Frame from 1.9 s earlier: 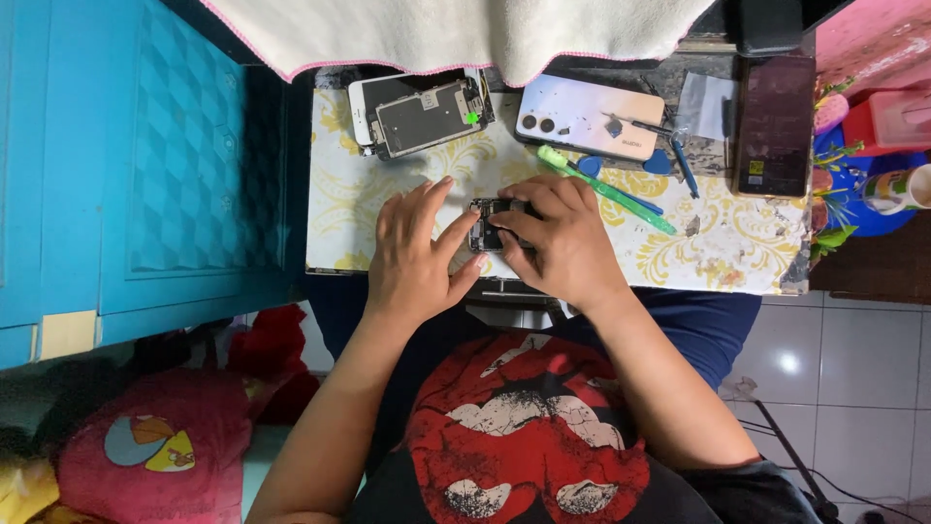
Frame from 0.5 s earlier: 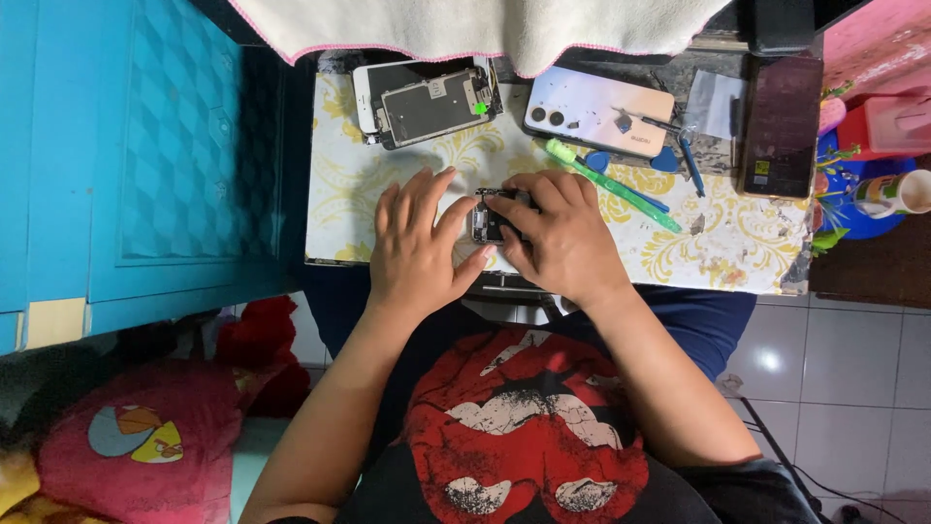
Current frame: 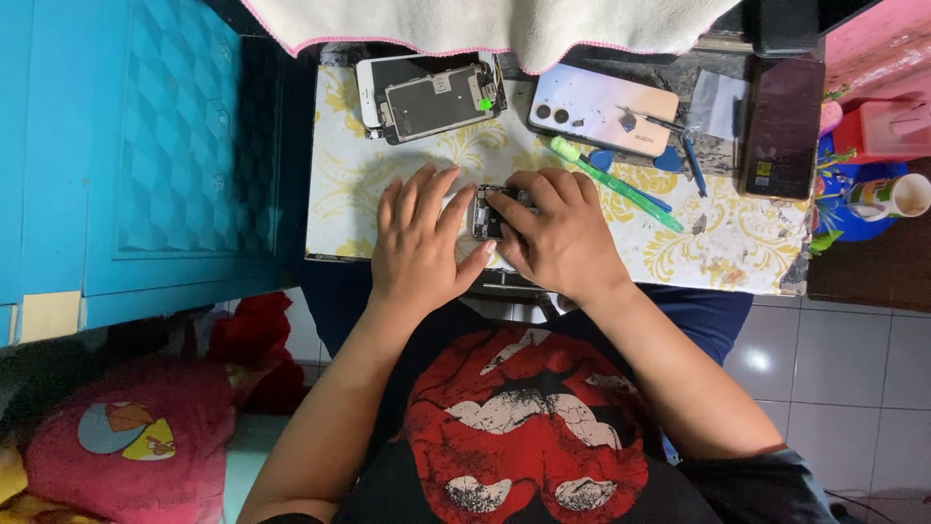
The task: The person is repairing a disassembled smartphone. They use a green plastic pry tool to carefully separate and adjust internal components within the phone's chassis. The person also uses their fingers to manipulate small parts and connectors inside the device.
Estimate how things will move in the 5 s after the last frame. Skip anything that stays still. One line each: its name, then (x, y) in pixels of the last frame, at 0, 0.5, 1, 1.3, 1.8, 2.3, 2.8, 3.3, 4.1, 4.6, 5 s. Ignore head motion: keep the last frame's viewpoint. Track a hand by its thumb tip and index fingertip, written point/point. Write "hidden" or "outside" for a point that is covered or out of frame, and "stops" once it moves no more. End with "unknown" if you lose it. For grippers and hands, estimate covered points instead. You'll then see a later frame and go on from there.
right hand: (503, 225)/(492, 198) (503, 225)/(491, 196) (500, 226)/(493, 199) (501, 225)/(494, 198) (501, 230)/(494, 197) (502, 230)/(494, 203) (498, 231)/(506, 202) (499, 232)/(511, 195) (497, 240)/(510, 188) (503, 250)/(513, 188) (505, 243)/(519, 191)

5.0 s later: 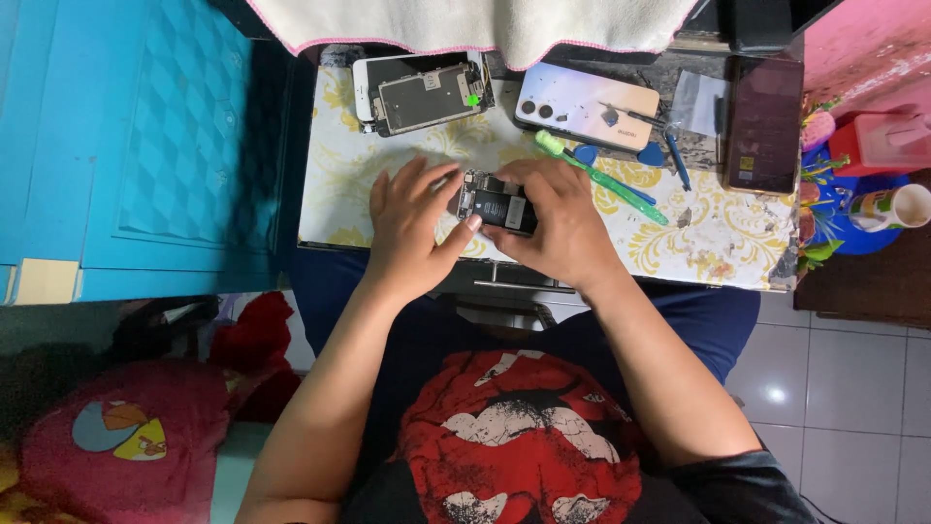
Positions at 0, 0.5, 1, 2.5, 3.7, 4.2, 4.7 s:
opened smartphone chassis: (502, 205) (513, 180) (461, 198) (479, 219) (479, 222) (481, 219) (484, 227)
blue plastic pry stick: (630, 191) (630, 191) hidden (517, 182) (518, 185) stops
left hand: (480, 219)/(464, 178) (494, 171)/(490, 148) (450, 149)/(454, 149) (505, 198)/(501, 160) (494, 186)/(493, 154) (493, 187)/(492, 153) (510, 192)/(504, 161)
right hand: (490, 232)/(502, 180) (527, 205)/(537, 172) (626, 176)/(620, 167) (532, 184)/(524, 180) (537, 184)/(526, 186) (523, 191)/(521, 196) (539, 180)/(535, 183)

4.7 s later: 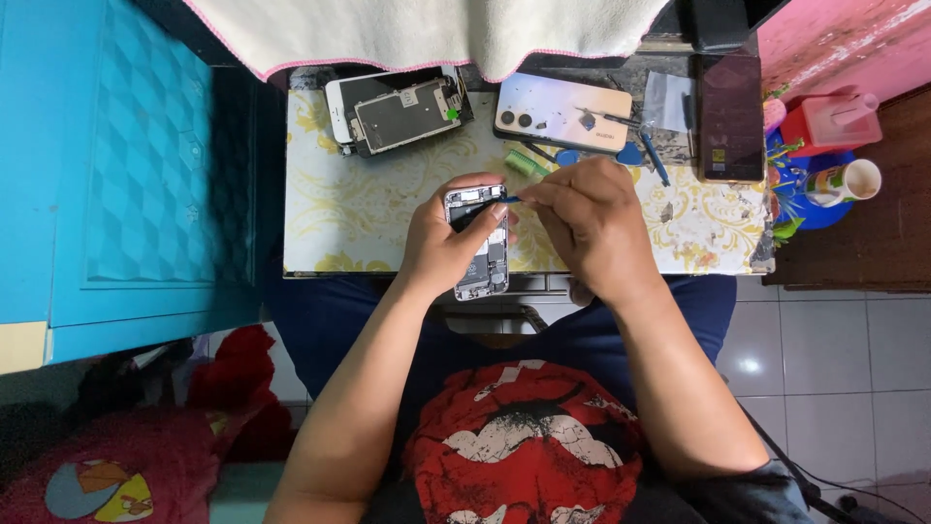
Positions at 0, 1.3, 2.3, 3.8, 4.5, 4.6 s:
opened smartphone chassis: (477, 242) (475, 238) (476, 234) (456, 231) stops
blue plastic pry stick: (516, 199) (510, 201) (533, 187) hidden hidden (524, 175)
small black phone component: hidden hidden (494, 200) (519, 177) (499, 207) (499, 207)
left hand: (500, 205)/(491, 174) (499, 205)/(492, 173) (488, 203)/(481, 162) (462, 202)/(462, 160) (444, 200)/(467, 164) (418, 190)/(468, 164)
right hand: (530, 192)/(527, 195) (518, 207)/(525, 213) (508, 205)/(508, 194) (533, 179)/(527, 201) (501, 197)/(506, 194) (547, 186)/(556, 184)

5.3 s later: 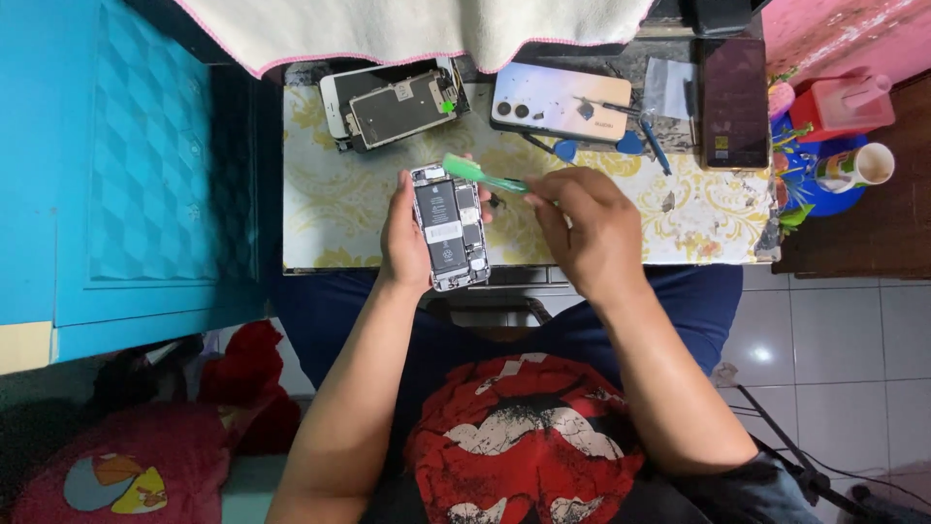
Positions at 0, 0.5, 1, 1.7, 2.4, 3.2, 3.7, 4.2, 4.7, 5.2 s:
opened smartphone chassis: (449, 227) (453, 221) (452, 220) (454, 220) (454, 221) (455, 217) (399, 212) (415, 207) (415, 202) (407, 208)
green toothbrush: (521, 186) (547, 181) (557, 177) (549, 193) (567, 170) (544, 178) (602, 163) (587, 174) (568, 202) (575, 228)
left hand: (406, 173)/(470, 162) (412, 162)/(480, 174) (408, 161)/(476, 177) (404, 161)/(477, 179) (406, 162)/(479, 179) (409, 161)/(479, 175) (379, 140)/(385, 147) (443, 171)/(421, 141) (454, 204)/(433, 180) (495, 212)/(486, 206)
right hand: (528, 193)/(531, 190) (557, 180)/(556, 177) (560, 180)/(557, 187) (547, 198)/(558, 203) (575, 178)/(577, 179) (551, 180)/(552, 179) (590, 169)/(592, 164) (567, 193)/(570, 180) (548, 209)/(557, 207) (572, 236)/(564, 225)

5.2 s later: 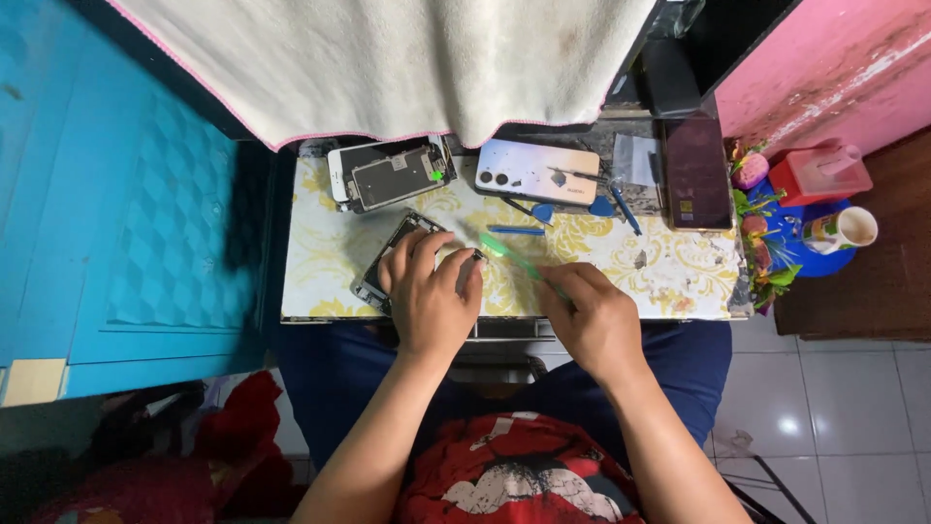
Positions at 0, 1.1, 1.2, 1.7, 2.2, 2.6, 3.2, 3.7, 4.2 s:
green toothbrush: (535, 274) (539, 298) (537, 287) (525, 287) (524, 284) (568, 251) (570, 238) stops
small black phone component: (477, 255) (481, 254) (482, 253) (476, 254) (479, 254) (479, 250) (482, 251) (490, 256) (504, 251)
left hand: (477, 263)/(468, 258) (475, 260)/(470, 261) (476, 258)/(471, 259) (471, 257)/(467, 260) (474, 255)/(469, 260) (475, 255)/(471, 256) (475, 253)/(467, 251) (477, 262)/(458, 246) (428, 265)/(394, 221)
right hand: (546, 285)/(539, 274) (544, 312)/(543, 303) (539, 299)/(539, 288) (537, 311)/(532, 293) (528, 306)/(526, 287) (574, 270)/(570, 261) (494, 235)/(481, 236) (497, 248)/(491, 253) (511, 249)/(507, 249)

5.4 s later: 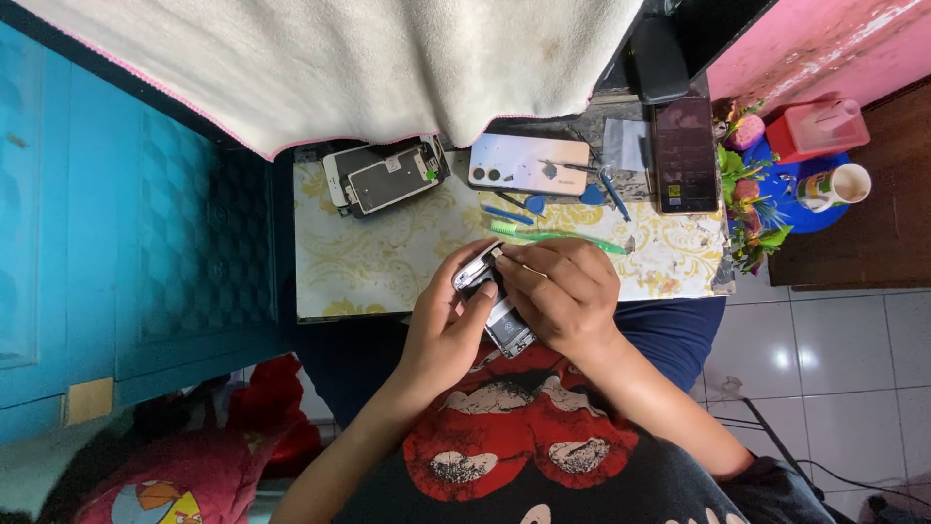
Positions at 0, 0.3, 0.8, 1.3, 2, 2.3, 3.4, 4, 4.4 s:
opened smartphone chassis: (496, 298) (494, 301) (481, 303) (459, 316) (433, 321) (443, 324) (465, 299) (462, 296) (471, 294)
dark smartphone with yellow label: (684, 154) (684, 154) (684, 154) (686, 147) (683, 146) (679, 146) (662, 157) stops
left hand: (493, 287)/(493, 239) (489, 287)/(491, 239) (464, 258)/(474, 245) (442, 266)/(451, 257) (416, 276)/(425, 266) (438, 276)/(446, 266) (450, 259)/(451, 250) (449, 255)/(447, 241) (463, 280)/(455, 236)
right hand: (502, 264)/(497, 265) (507, 256)/(504, 266) (483, 277)/(476, 260) (652, 143)/(725, 100) (669, 127)/(721, 122) (651, 143)/(723, 110) (451, 342)/(465, 271) (463, 336)/(460, 270) (470, 338)/(477, 260)

